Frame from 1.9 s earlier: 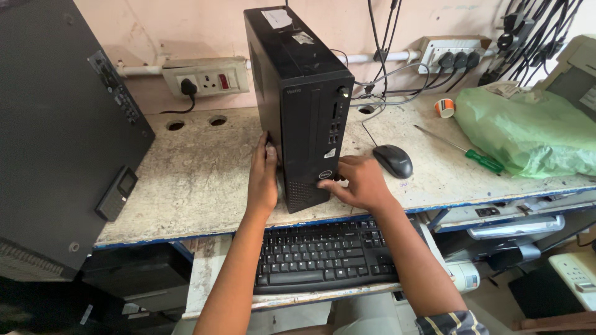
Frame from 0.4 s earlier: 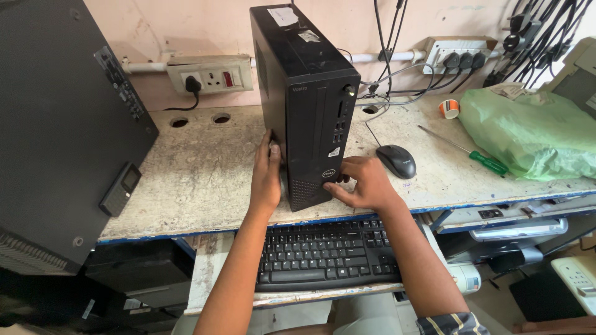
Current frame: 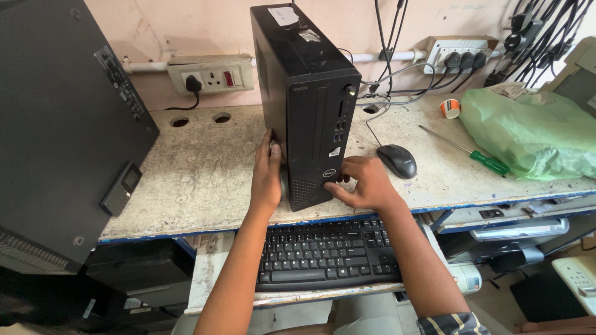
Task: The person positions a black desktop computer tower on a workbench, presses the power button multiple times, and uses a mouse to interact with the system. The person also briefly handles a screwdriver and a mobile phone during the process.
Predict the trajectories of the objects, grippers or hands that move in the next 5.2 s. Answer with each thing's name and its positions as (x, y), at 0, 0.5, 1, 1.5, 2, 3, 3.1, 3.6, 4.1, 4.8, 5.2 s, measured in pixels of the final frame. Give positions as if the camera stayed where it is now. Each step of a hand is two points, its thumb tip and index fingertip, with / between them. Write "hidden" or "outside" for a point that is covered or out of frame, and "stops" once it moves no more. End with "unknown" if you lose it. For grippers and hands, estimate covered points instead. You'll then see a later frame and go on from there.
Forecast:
right hand: (329, 187)/(334, 176) (330, 186)/(334, 176) (330, 186)/(334, 175) (330, 187)/(334, 175) (330, 187)/(334, 176) (329, 187)/(335, 178) (329, 187)/(336, 180) (324, 191)/(348, 187) stops

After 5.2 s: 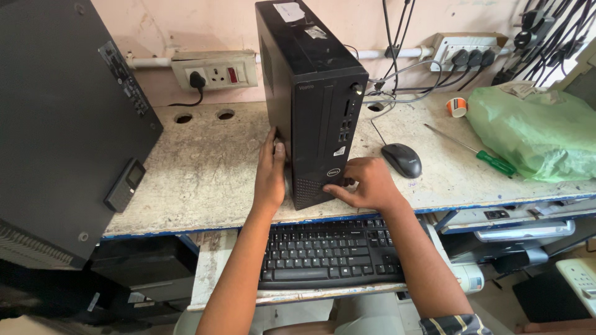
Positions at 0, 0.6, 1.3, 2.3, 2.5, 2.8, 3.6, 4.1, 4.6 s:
black Dell desktop tower: (311, 104) (310, 105) (310, 104) (310, 103) (311, 103) (310, 102) (309, 100) (284, 107) (249, 117)
right hand: (328, 190)/(348, 185) (329, 190)/(349, 186) (328, 190)/(347, 185) (328, 189)/(344, 184) (328, 190)/(346, 185) (328, 190)/(349, 186) (344, 192)/(352, 182) (334, 185)/(343, 173) (338, 162)/(346, 152)

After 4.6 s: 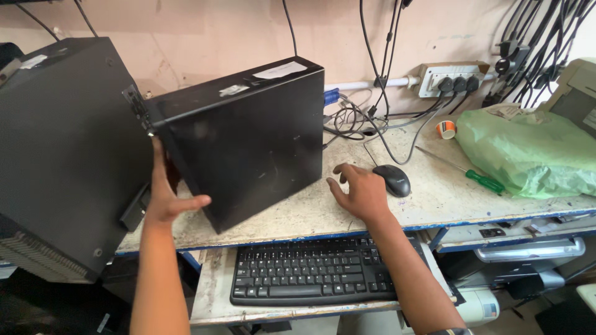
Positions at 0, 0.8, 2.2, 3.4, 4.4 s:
black Dell desktop tower: (244, 144) (231, 143) (219, 150) (214, 149) (210, 148)
left hand: (212, 200)/(158, 129) (185, 176)/(174, 153) (163, 184)/(162, 163) (305, 112)/(270, 88) (304, 109)/(269, 85)
right hand: (329, 182)/(336, 173) (316, 203)/(315, 169) (316, 150)/(308, 146) (313, 154)/(313, 142) (317, 149)/(315, 144)

